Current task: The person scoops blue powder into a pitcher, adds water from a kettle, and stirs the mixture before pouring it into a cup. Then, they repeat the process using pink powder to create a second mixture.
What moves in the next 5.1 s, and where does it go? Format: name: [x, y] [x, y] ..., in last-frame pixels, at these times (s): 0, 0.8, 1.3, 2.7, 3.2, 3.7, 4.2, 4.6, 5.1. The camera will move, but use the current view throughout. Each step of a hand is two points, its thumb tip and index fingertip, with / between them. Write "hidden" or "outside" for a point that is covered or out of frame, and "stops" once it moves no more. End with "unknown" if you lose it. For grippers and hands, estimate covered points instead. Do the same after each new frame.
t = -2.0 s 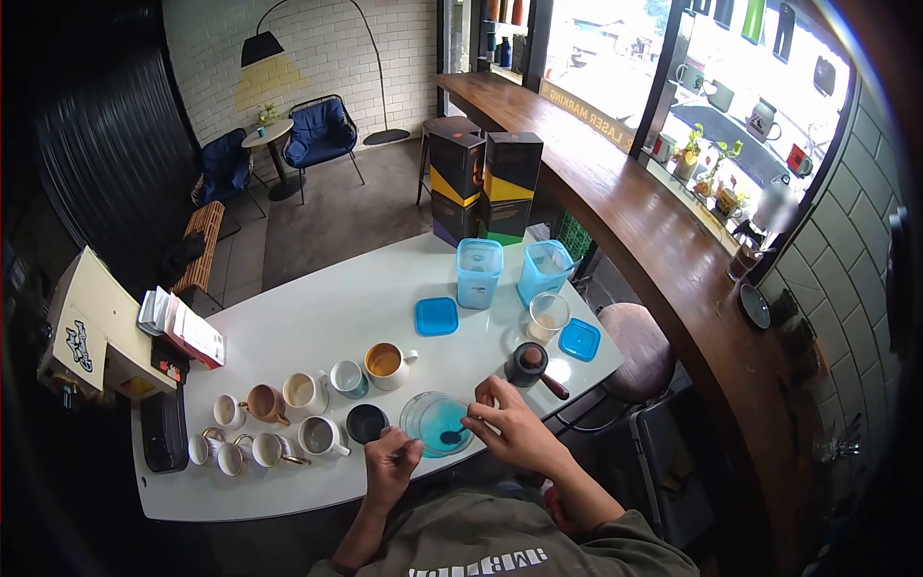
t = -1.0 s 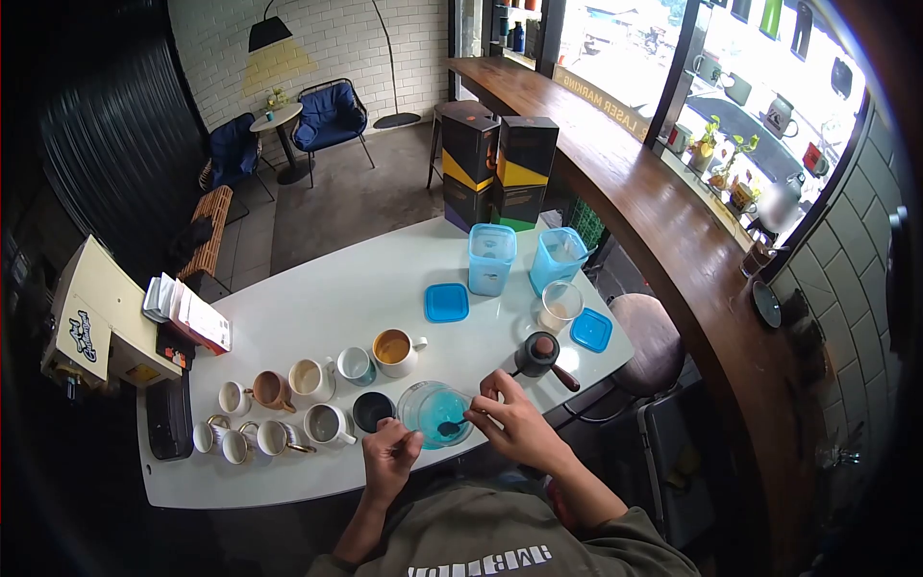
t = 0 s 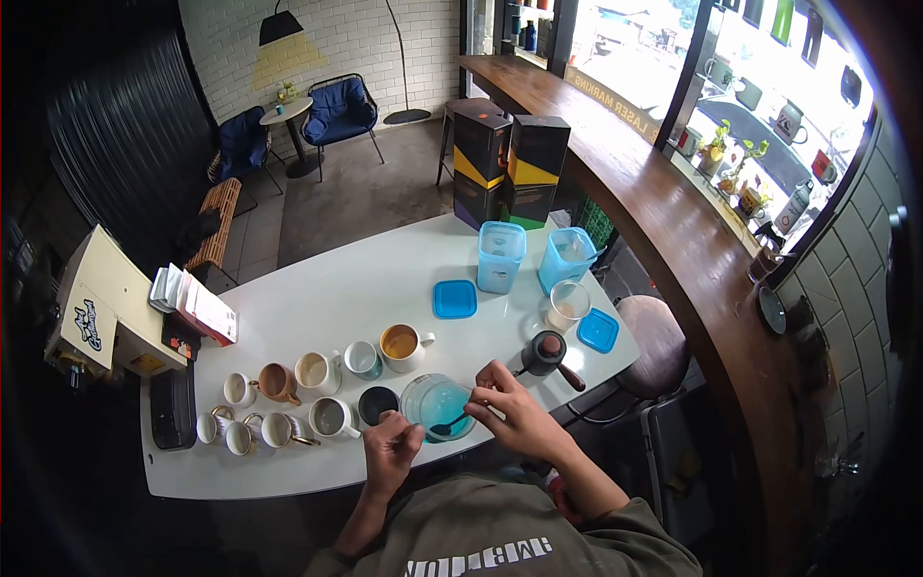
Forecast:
clear glass pitcher: [437, 408] [453, 423] [458, 426] [443, 410] [480, 414] [459, 430] [385, 410] [375, 413] [389, 447]
metal stirring spoon: [460, 420] [485, 427] [488, 435] [466, 415] [511, 409] [508, 360] [427, 333] [415, 344] [414, 336]
left hand: [423, 424]/[409, 438] [440, 438]/[426, 452] [442, 442]/[428, 456] [434, 431]/[426, 444] [472, 436]/[464, 454] [442, 452]/[440, 475] [366, 428]/[361, 448] [358, 430]/[354, 449] [374, 471]/[373, 492]
right hand: [467, 408]/[470, 401] [490, 422]/[497, 416] [493, 430]/[501, 424] [476, 406]/[481, 398] [516, 395]/[518, 389] [531, 322]/[527, 338] [439, 322]/[444, 335] [418, 335]/[426, 345] [427, 337]/[451, 355]

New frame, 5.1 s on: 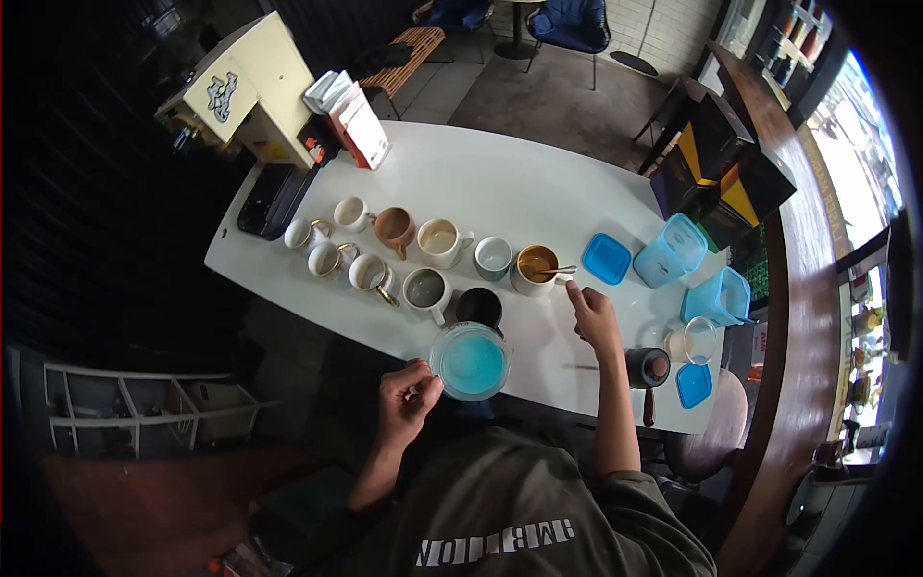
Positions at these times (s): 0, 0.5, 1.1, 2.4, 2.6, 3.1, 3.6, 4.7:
clear glass pitcher: [470, 362] [460, 420] [399, 394] [449, 369] [463, 367] [483, 358] [491, 359] [507, 360]
black mug with wooden handle: [479, 307] [479, 307] [480, 308] [491, 371] [496, 369] [505, 367] [507, 369] [519, 373]
left hand: [440, 376]/[423, 393] [428, 433]/[426, 449] [375, 404]/[361, 421] [450, 384]/[429, 383] [467, 386]/[445, 385] [493, 387]/[475, 386] [496, 396]/[482, 397] [499, 407]/[487, 411]
right hand: [568, 280]/[576, 311] [544, 377]/[549, 383] [494, 332]/[500, 330] [514, 395]/[518, 391] [520, 392]/[524, 387] [530, 391]/[532, 387] [531, 392]/[532, 389] [541, 395]/[541, 392]

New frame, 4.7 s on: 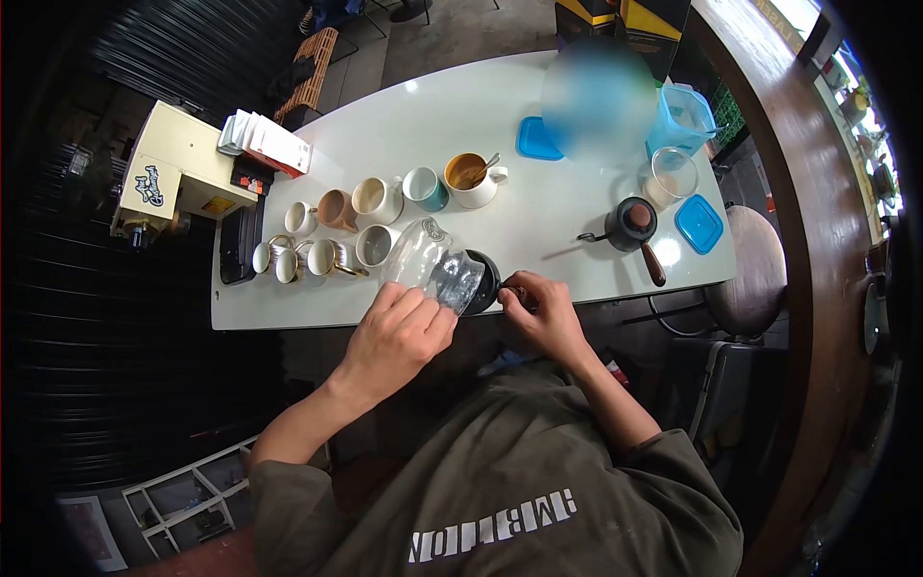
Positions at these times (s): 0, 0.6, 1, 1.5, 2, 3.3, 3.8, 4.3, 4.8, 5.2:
clear glass pitcher: [434, 267] [407, 271] [409, 296] [453, 292] [460, 266] [461, 261] [471, 245] stops
black mug with wooden handle: [482, 281] [484, 277] [514, 279] [554, 235] [505, 134] [399, 117] stops
left hand: [448, 318]/[434, 326] [407, 307]/[388, 325] [376, 312]/[377, 339] [417, 310]/[421, 334] [431, 280]/[432, 300] [447, 287]/[436, 279] [451, 287]/[435, 280] [446, 281]/[439, 271] [456, 284]/[429, 269] [457, 269]/[434, 256]
right hand: [503, 292]/[507, 290] [520, 286]/[522, 287] [556, 280]/[555, 288] [600, 230]/[595, 244] [553, 128]/[550, 145] [422, 108]/[425, 117] [416, 84]/[427, 77] [623, 154]/[626, 156] [727, 135]/[737, 158] [708, 123]/[720, 138]

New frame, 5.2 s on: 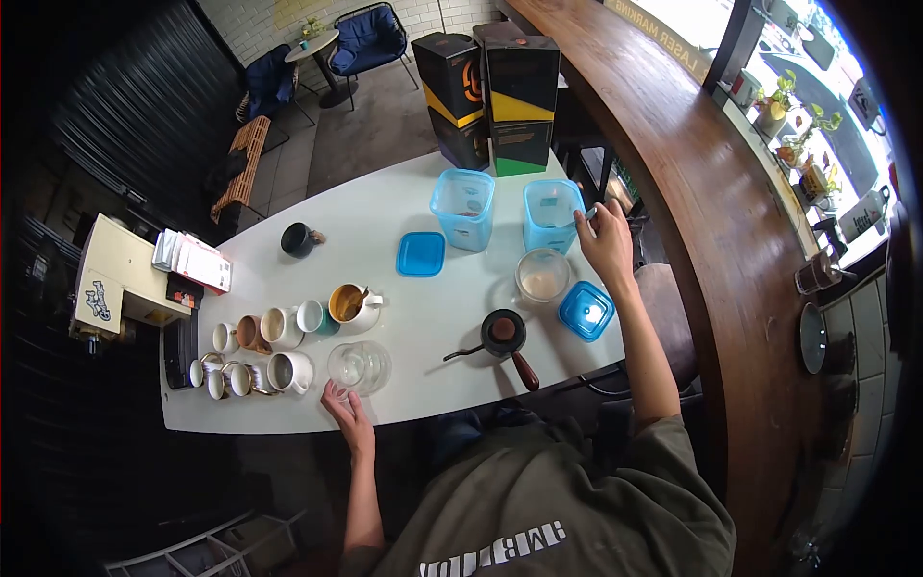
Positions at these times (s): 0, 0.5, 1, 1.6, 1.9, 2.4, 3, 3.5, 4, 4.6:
long metal scooping spoon: [584, 216] [564, 200] [499, 176] [460, 194] [465, 197] [472, 198] [413, 192] [366, 262] [383, 283] [391, 266]
blue container of pink powder: [463, 208] [463, 208] [463, 208] [463, 208] [463, 208] [456, 209] [397, 217] [382, 286] [396, 300] [402, 292]
left hand: [350, 389]/[330, 378] [343, 382]/[335, 371] [337, 373]/[334, 362] [332, 377]/[330, 366] [335, 378]/[331, 368] [314, 399]/[297, 391] [359, 295]/[302, 234] [378, 307]/[340, 233] [394, 317]/[357, 243] [402, 302]/[371, 233]
right hand: [577, 212]/[594, 223] [570, 191]/[575, 187] [528, 154]/[538, 156] [464, 179]/[470, 176] [467, 180]/[476, 177] [473, 185]/[483, 188] [430, 194]/[421, 184] [390, 282]/[376, 265] [405, 299]/[396, 282] [410, 288]/[403, 267]

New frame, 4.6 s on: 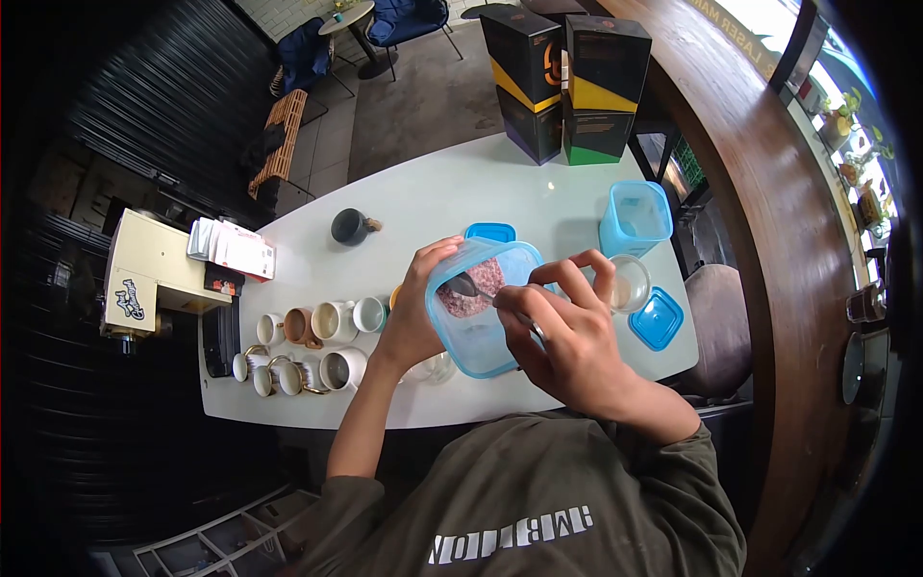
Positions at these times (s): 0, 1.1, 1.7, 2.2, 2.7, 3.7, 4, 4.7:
long metal scooping spoon: [490, 297] [538, 296] [528, 279] [507, 296] [433, 343] [467, 396] [521, 357] [553, 232]
blue container of pink powder: [483, 306] [483, 299] [447, 302] [288, 391] [286, 408] [466, 380] [486, 358] [527, 220]
left hand: [484, 318]/[455, 245] [475, 331]/[446, 246] [445, 348]/[400, 279] [345, 414]/[306, 393] [331, 421]/[285, 396] [472, 418]/[426, 345] [506, 417]/[468, 331] [393, 378]/[372, 359]
right hand: [510, 320]/[509, 304] [581, 267]/[577, 268] [595, 225]/[578, 235] [556, 246]/[545, 257] [450, 338]/[446, 336] [495, 399]/[478, 390] [536, 448]/[538, 350] [525, 252]/[562, 212]

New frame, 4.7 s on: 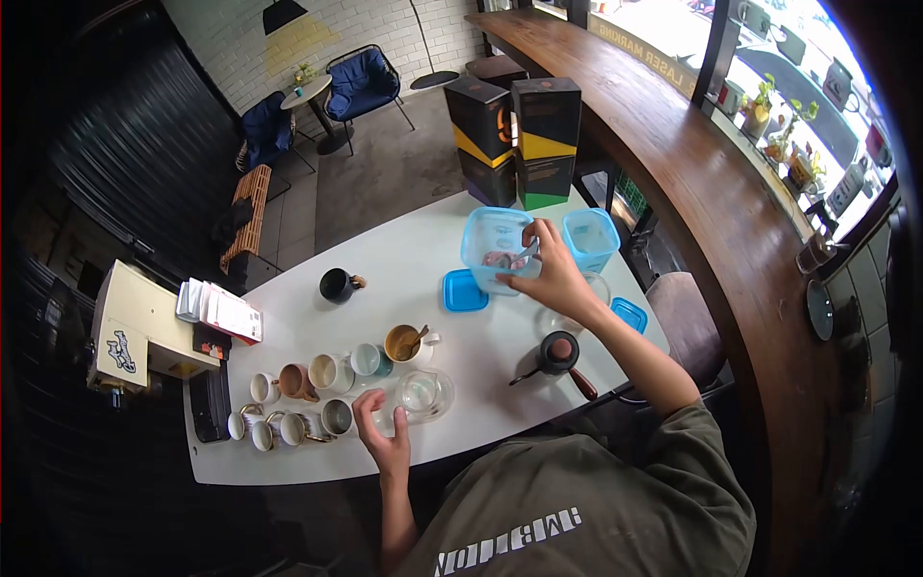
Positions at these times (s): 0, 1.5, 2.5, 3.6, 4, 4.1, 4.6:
clear glass pitcher: [424, 394] [432, 393] [463, 399] [486, 402] [494, 403] stops
black gooseneck kettle: [558, 352] [555, 354] [567, 345] [570, 353] [578, 350] stops
left hand: [401, 404]/[379, 389] [427, 409]/[418, 415] [464, 418]/[447, 431] unknown
right hand: [502, 274]/[527, 237] [581, 376]/[576, 391] [585, 365]/[587, 390] [592, 380]/[593, 396] [600, 378]/[600, 391] stops

